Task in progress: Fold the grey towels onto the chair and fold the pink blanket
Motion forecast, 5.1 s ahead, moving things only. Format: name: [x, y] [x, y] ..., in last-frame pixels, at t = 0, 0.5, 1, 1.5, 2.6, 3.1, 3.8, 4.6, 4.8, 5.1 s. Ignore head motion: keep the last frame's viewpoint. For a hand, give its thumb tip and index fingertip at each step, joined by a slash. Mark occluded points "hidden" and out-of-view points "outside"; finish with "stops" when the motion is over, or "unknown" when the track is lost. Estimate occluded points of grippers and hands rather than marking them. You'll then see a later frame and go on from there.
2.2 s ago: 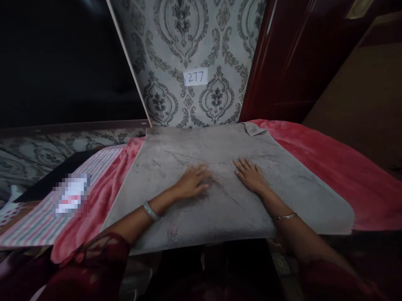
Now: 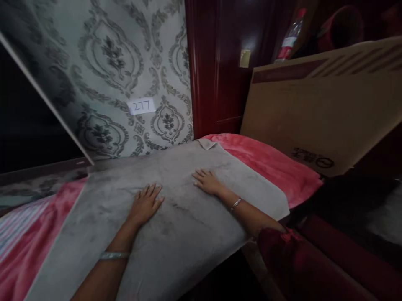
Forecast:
grey towel: [171, 196] [171, 196] [171, 196] [171, 196] [171, 196] [171, 196] [177, 207] [174, 204] stops
left hand: [161, 199]/[161, 188] [154, 196]/[153, 188] [148, 196]/[146, 188] [148, 197]/[145, 189] [141, 203]/[135, 195] [86, 239]/[82, 228] [104, 217]/[111, 214] [107, 222]/[109, 222] [105, 221]/[109, 223] [101, 215]/[107, 215]
right hand: [195, 183]/[193, 175] [240, 169]/[241, 164] [220, 161]/[220, 156] [214, 157]/[214, 153] [221, 171]/[221, 165] [224, 172]/[224, 167] stops

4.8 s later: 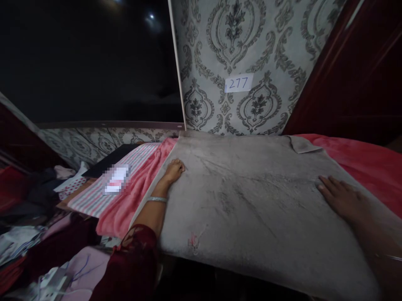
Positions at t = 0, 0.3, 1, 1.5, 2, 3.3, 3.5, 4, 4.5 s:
grey towel: [245, 187] [246, 186] [243, 185] [240, 186] [236, 185] [240, 185] [239, 184] [239, 180] [237, 181]
left hand: [182, 168]/[184, 171] [182, 163]/[185, 165] [191, 170]/[190, 170] [187, 161]/[186, 165] [184, 158]/[184, 162] [192, 167]/[187, 167] [192, 165]/[187, 166] [190, 162]/[186, 163] [191, 162]/[187, 163]
right hand: [320, 185]/[319, 177] [319, 185]/[319, 177] [320, 184]/[320, 177] [319, 183]/[318, 175] [318, 180]/[315, 173] [268, 172]/[268, 175] [269, 172]/[268, 175] [266, 173]/[262, 169] [312, 181]/[306, 174]

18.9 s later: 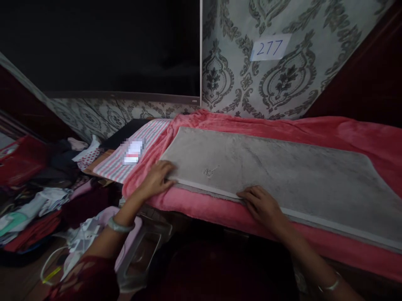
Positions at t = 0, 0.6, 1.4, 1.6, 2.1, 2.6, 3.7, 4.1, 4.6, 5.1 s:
grey towel: [261, 171] [260, 170] [254, 165] [252, 164] [254, 166] [256, 164] [258, 170] [265, 163] stops
left hand: [175, 177]/[175, 166] [175, 182]/[177, 185] unknown
right hand: [246, 197]/[235, 195] [242, 197]/[237, 200] [187, 199]/[177, 178] stops

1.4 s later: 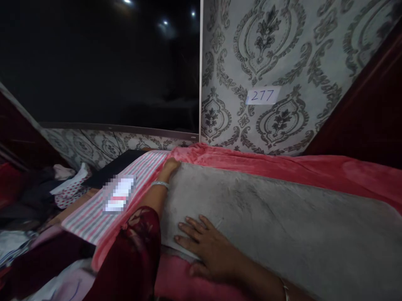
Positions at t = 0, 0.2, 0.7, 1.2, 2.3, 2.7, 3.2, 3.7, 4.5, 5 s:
grey towel: [269, 219] [267, 217] [270, 221] [274, 222] [283, 241] [291, 229] stops

